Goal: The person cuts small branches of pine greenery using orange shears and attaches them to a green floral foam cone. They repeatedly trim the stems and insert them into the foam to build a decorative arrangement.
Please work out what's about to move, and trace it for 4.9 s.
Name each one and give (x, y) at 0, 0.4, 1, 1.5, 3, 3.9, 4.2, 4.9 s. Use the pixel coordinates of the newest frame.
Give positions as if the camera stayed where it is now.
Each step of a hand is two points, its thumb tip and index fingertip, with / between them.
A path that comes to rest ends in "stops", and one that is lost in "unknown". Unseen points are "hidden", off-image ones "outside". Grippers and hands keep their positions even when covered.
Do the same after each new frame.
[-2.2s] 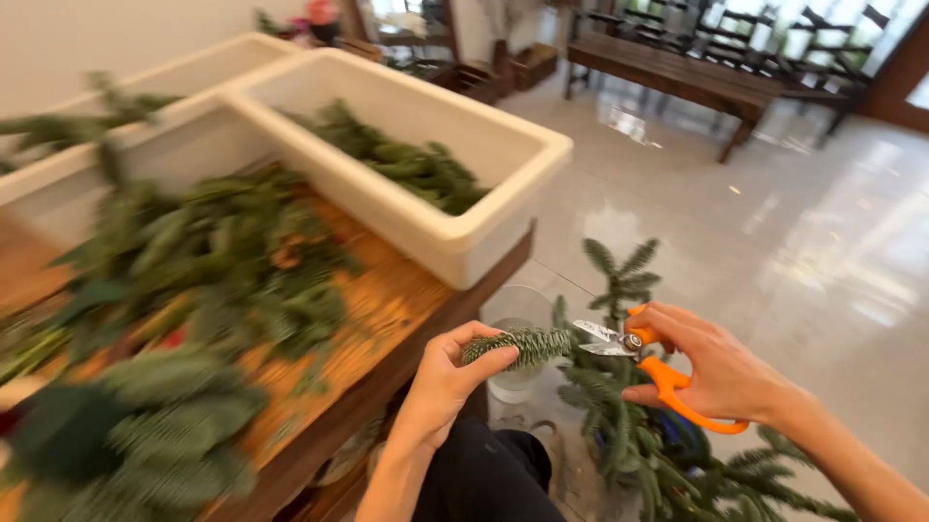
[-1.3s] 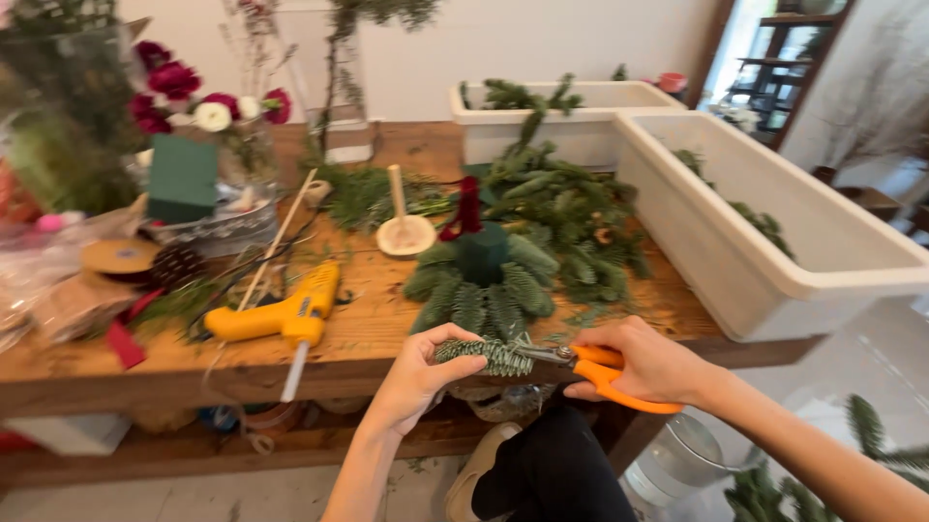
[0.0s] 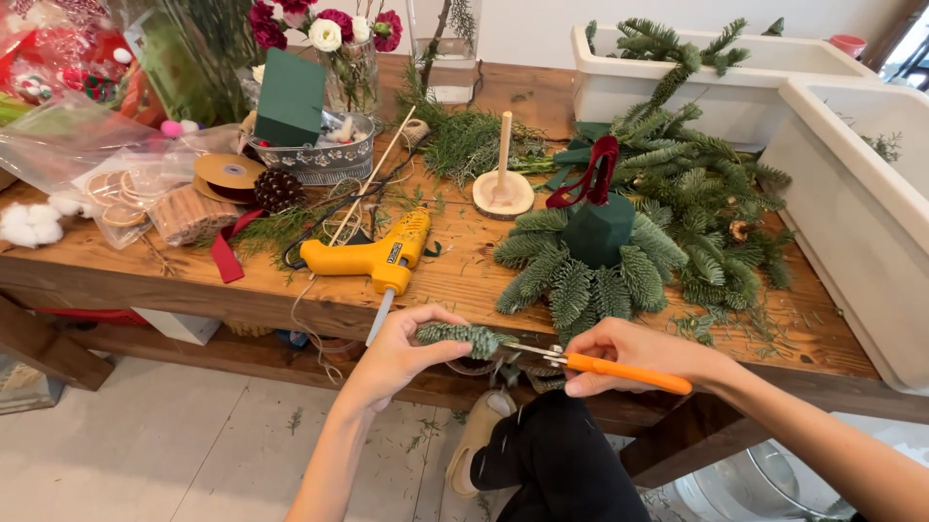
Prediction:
orange shears: (598, 365) (780, 271) (771, 276) stops
small pine sprig: (462, 339) (423, 309) (523, 238) (521, 233) (545, 229) (537, 225) (538, 229) hidden
left hand: (469, 345)/(468, 322) (421, 320)/(427, 311) (518, 231)/(515, 228) (534, 241)/(529, 224) (554, 228)/(559, 230) (547, 235)/(546, 228) (538, 271)/(532, 268) (468, 284)/(477, 276)
right hand: (567, 390)/(566, 382) (760, 266)/(766, 260) (664, 219)/(657, 193) (591, 214)/(599, 180) (595, 215)/(602, 180) (600, 213)/(609, 179) (673, 182)/(657, 164) (609, 150)/(600, 138)

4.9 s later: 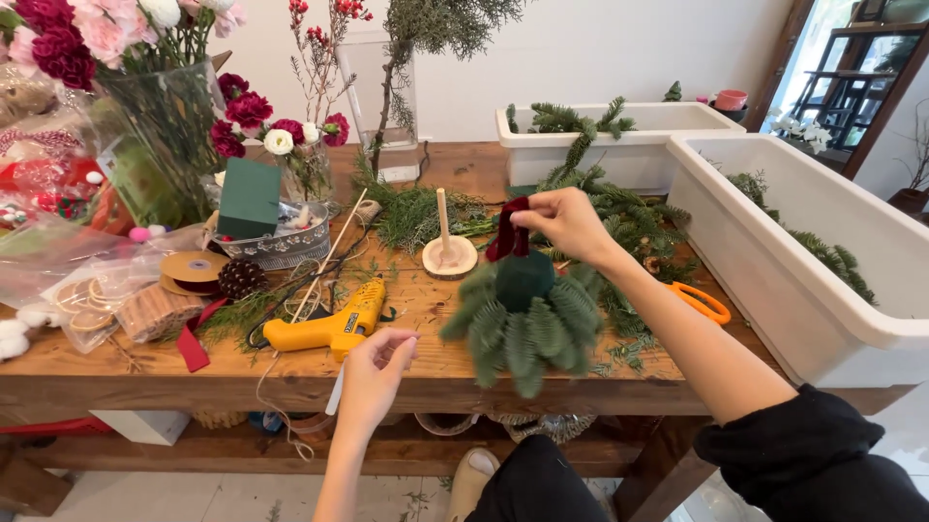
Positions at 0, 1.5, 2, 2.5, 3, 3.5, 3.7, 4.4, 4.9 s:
orange shears: (698, 302) (698, 302) (698, 302) (676, 300) (687, 301) (689, 303) (689, 303) (700, 305) (724, 320)
foam cone arrangement with pine and red ribbon: (524, 302) (525, 292) (526, 291) (527, 293) (527, 293) (460, 225) (454, 237) (496, 297) (497, 300)
left hand: (413, 343)/(421, 335) (510, 222)/(502, 218) (547, 171)/(545, 184) (519, 168)/(502, 188) (544, 227)/(535, 225) (474, 141)/(461, 142) (466, 148)/(455, 151) (510, 234)/(501, 231) (507, 245)/(506, 237)
right hand: (514, 218)/(508, 209) (691, 348)/(676, 334) (684, 345)/(672, 335) (685, 313)/(689, 286) (682, 320)/(702, 293) (680, 322)/(701, 295) (681, 317)/(701, 290) (697, 308)/(710, 284) (594, 260)/(588, 257)

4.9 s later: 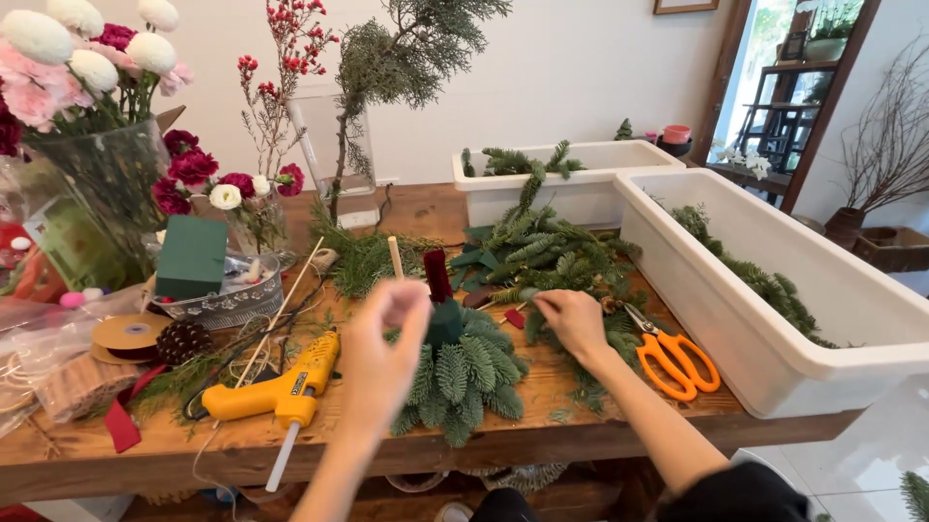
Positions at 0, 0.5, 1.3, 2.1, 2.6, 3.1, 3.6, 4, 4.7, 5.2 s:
orange shears: (665, 352) (665, 352) (661, 344) (518, 465) (513, 466) (499, 480) (489, 498) (497, 492) (501, 487) (504, 478)
small pine sprig: (531, 296) (490, 396) (376, 352) (396, 462) (386, 466) (366, 474) (345, 473) (349, 469) (357, 467) (359, 462)
left hand: (429, 302)/(431, 292) (501, 391)/(488, 370) (377, 342)/(378, 337) (397, 473)/(401, 445) (390, 474)/(395, 448) (378, 482)/(384, 456) (352, 483)/(355, 466) (357, 483)/(362, 456) (366, 477)/(373, 449) (372, 472)/(378, 447)
right hand: (539, 301)/(534, 298) (569, 435)/(558, 428) (655, 339)/(665, 324) (497, 512)/(489, 435) (489, 519)/(486, 447) (477, 514)/(478, 475) outside/(472, 507) (464, 520)/(469, 508) (472, 507)/(469, 501) (472, 505)/(478, 498)

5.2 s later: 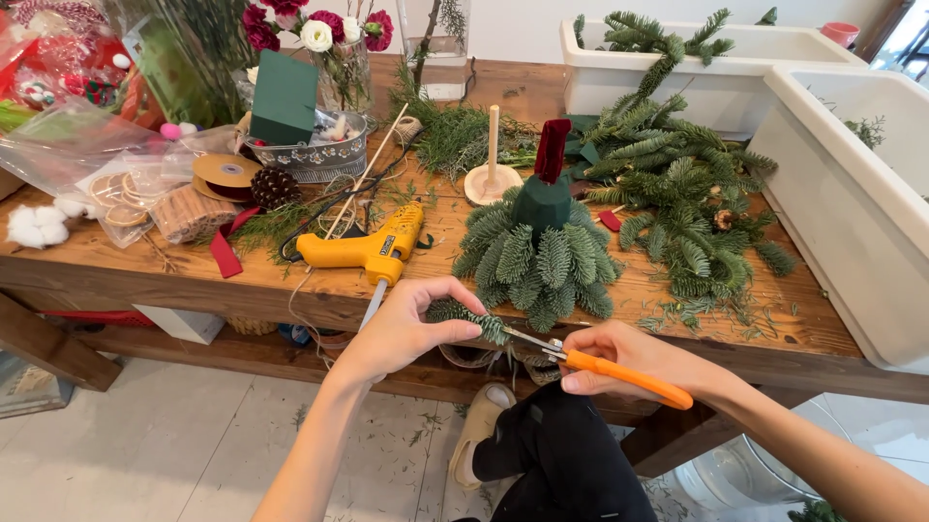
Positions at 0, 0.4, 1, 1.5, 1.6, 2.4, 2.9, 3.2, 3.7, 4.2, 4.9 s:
orange shears: (598, 365) (666, 308) (746, 259) (746, 259) (746, 259) (746, 259) (746, 259) (746, 259) (746, 259) (746, 259) (766, 260)
small pine sprig: (469, 319) (460, 300) (481, 222) (489, 221) (489, 222) (496, 217) (500, 208) hidden hidden hidden hidden
left hand: (480, 330)/(486, 309) (453, 301)/(451, 283) (474, 217)/(491, 199) (500, 227)/(503, 217) (501, 224)/(504, 218) (511, 221)/(509, 217) (519, 213)/(515, 201) (464, 208)/(464, 205) (534, 256)/(534, 231) (497, 219)/(505, 215) (635, 231)/(630, 218)
right hand: (564, 383)/(568, 378) (629, 326)/(631, 294) (643, 205)/(651, 195) (547, 175)/(552, 142) (541, 176)/(539, 154) (540, 173)/(537, 165) (538, 175)/(538, 168) (544, 166)/(540, 152) (549, 156)/(559, 168) (572, 151)/(565, 131) (779, 286)/(785, 249)

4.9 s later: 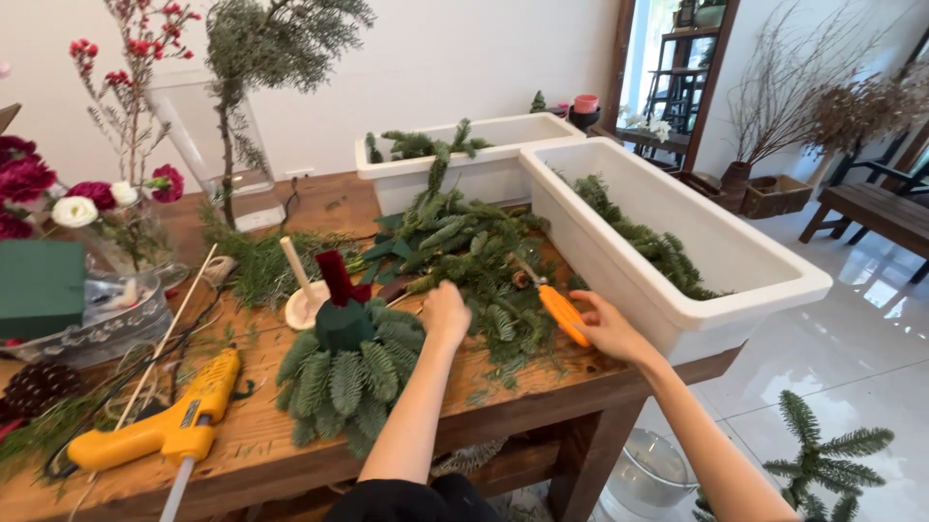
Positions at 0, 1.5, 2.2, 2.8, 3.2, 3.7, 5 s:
orange shears: (557, 307) (564, 374) (569, 431) (577, 440) (593, 442) (617, 457) (623, 437)
small pine sprig: hidden (487, 379) (448, 383) (467, 388) (484, 385) (502, 383) (491, 378)
left hand: (456, 310)/(451, 298) (492, 394)/(477, 346) (458, 375)/(440, 349) (477, 384)/(459, 361) (495, 382)/(478, 362) (510, 379)/(495, 357) (495, 377)/(479, 360)
right hand: (572, 328)/(568, 293) (522, 386)/(539, 349) (531, 462)/(546, 407) (532, 469)/(561, 428) (550, 460)/(606, 449) (592, 455)/(585, 470) (585, 446)/(588, 433)

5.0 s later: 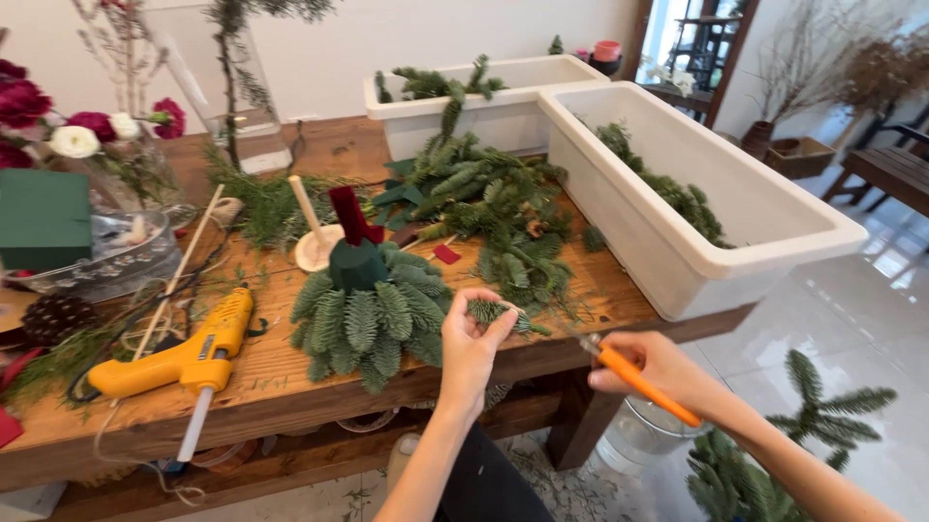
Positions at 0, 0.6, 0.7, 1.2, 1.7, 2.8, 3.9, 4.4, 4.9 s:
orange shears: (633, 377) (577, 262) stops
small pine sprig: (504, 316) (459, 300) (464, 293) (406, 273) (404, 271) (395, 262) (409, 265) hidden hidden
left hand: (508, 315)/(492, 299) (469, 312)/(451, 335) (480, 321)/(460, 328) (296, 280)/(276, 271) (298, 252)/(284, 239) (366, 251)/(340, 236) (346, 246)/(330, 233) (333, 283)/(329, 273) (400, 308)/(388, 298)
right hand: (594, 385)/(597, 373) (456, 307)/(443, 318) (446, 299)/(439, 303) (409, 279)/(411, 283) (404, 288)/(403, 280) (398, 280)/(392, 271) (421, 247)/(422, 268) (402, 285)/(397, 269) (407, 283)/(395, 277)

